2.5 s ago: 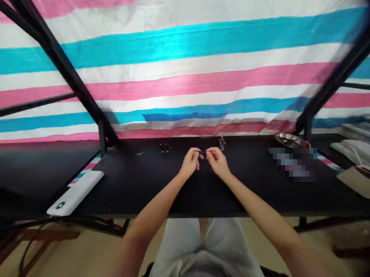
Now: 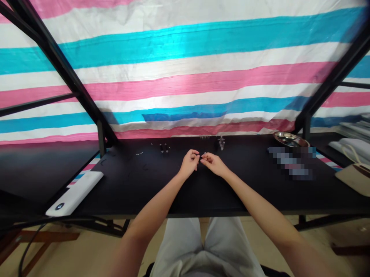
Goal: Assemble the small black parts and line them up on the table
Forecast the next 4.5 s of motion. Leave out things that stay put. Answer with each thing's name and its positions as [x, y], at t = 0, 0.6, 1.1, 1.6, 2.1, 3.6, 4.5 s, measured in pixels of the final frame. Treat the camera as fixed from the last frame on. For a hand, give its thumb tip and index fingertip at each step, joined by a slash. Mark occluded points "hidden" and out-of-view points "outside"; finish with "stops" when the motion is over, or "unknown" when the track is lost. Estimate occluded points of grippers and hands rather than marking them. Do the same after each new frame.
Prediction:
small black tube: [200, 157] [217, 147] [217, 147] [217, 147] [217, 147] hidden hidden
small clear-grey applicator cap: [203, 157] hidden hidden [223, 149] stops
small black tube: [165, 146] [165, 146] [165, 146] [165, 146] [165, 146] [200, 153] [198, 153]
small clear-grey applicator cap: [166, 151] [166, 151] [166, 151] [166, 151] [166, 151] [205, 153] [206, 153]
right hand: [201, 161]/[201, 159] [218, 149]/[219, 150] [218, 150]/[219, 150] [222, 151]/[223, 152] [221, 153]/[224, 152] [207, 152]/[208, 155] [207, 152]/[208, 154]

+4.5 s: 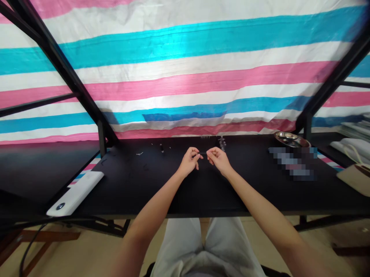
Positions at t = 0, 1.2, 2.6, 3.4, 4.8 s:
left hand: [201, 154]/[198, 153] [198, 153]/[199, 162] [204, 154]/[202, 158] stops
right hand: [208, 152]/[209, 154] [207, 154]/[208, 155] [211, 150]/[211, 154] [212, 149]/[212, 153] [203, 159]/[204, 160]

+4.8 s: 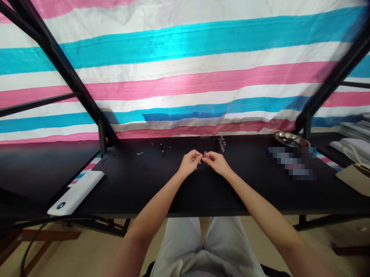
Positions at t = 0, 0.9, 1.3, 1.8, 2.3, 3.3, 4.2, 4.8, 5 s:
small black tube: [202, 157] [220, 153] [219, 151] stops
small clear-grey applicator cap: [205, 156] hidden hidden hidden hidden [224, 154] stops
small black tube: [161, 147] [161, 147] [161, 147] [161, 147] [161, 147] [161, 147] [161, 147] [161, 146] [172, 149]
small clear-grey applicator cap: [162, 152] [162, 152] [162, 152] [162, 152] [162, 152] [162, 152] [162, 152] [164, 150] [176, 149]
left hand: [203, 156]/[201, 158] [202, 158]/[202, 159] [201, 158]/[202, 159] [201, 158]/[202, 159] [201, 158]/[202, 158] [198, 158]/[200, 157] [160, 153]/[152, 148] [163, 149]/[162, 150] [174, 148]/[173, 148]
right hand: [203, 159]/[204, 160] [220, 154]/[222, 155] [219, 151]/[220, 153] [219, 151]/[219, 153] [219, 152]/[219, 153] [223, 155]/[224, 154] [228, 160]/[229, 156] [232, 159]/[230, 157] [233, 154]/[231, 149]

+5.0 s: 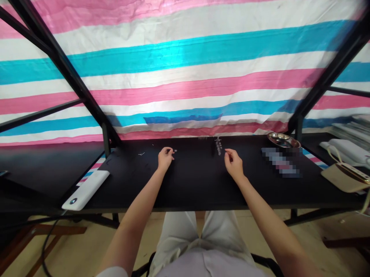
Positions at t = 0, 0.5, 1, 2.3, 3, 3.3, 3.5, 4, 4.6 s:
small black tube: [171, 151] [189, 152] [189, 154] [189, 155] [189, 156] [189, 155] stops
small clear-grey applicator cap: [175, 151] [194, 152] [199, 152] [196, 153] [195, 154] [194, 154] [194, 155] stops
left hand: [173, 149]/[172, 149] [190, 152]/[189, 151] [192, 152]/[191, 153] [190, 152]/[190, 155] [187, 151]/[190, 159] [186, 150]/[189, 158] [186, 150]/[188, 158] stops
right hand: [227, 155]/[225, 150] [197, 151]/[196, 149] [201, 151]/[200, 152] [199, 152]/[199, 154] [198, 154]/[197, 153] [198, 155]/[196, 153] [197, 155]/[195, 154] [197, 156]/[194, 154] [195, 157]/[192, 155]

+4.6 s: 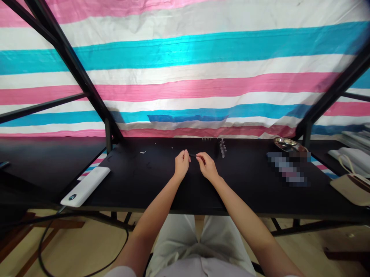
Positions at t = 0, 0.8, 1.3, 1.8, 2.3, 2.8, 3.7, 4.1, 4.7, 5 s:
small black tube: [190, 155] [185, 153] [195, 156] [196, 158] [215, 156] stops
small clear-grey applicator cap: [195, 155] [197, 153] [199, 156] [199, 159] hidden hidden [224, 160] stops
left hand: [187, 151]/[189, 161] [185, 149]/[185, 156] [196, 155]/[194, 157] [196, 156]/[195, 158] [198, 160]/[199, 160] [199, 162]/[201, 161] [199, 162]/[202, 162] [200, 163]/[202, 162] [212, 165]/[217, 157] [215, 161]/[221, 152]
right hand: [199, 159]/[196, 157] [203, 156]/[201, 154] [200, 158]/[196, 155] [196, 161]/[196, 162] [215, 156]/[217, 158] [218, 157]/[220, 160] [223, 161]/[224, 161] stops

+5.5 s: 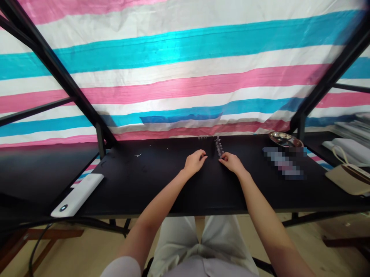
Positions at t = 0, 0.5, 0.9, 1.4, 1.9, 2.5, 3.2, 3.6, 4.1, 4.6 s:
small black tube: [206, 155] [190, 160] [192, 160] [196, 162] [196, 160] [200, 159] [198, 161] [186, 155] [164, 148] [163, 148]
small clear-grey applicator cap: [220, 158] [213, 158] [206, 160] [207, 162] [205, 160] [205, 159] [202, 161] [190, 158] [166, 152] [166, 151]
left hand: [206, 157]/[206, 154] [195, 159]/[193, 157] [197, 160]/[194, 158] [199, 163]/[197, 161] [195, 160]/[196, 157] [198, 162]/[197, 159] [202, 165]/[200, 162] [192, 157]/[190, 158] [166, 151]/[164, 153] [167, 152]/[164, 153]
right hand: [220, 160]/[222, 159] [213, 163]/[214, 163] [208, 165]/[209, 165] [210, 164]/[211, 165] [209, 162]/[208, 161] [208, 162]/[205, 158] [205, 165]/[201, 162] [204, 166]/[199, 161] [207, 164]/[202, 161] [208, 163]/[204, 160]

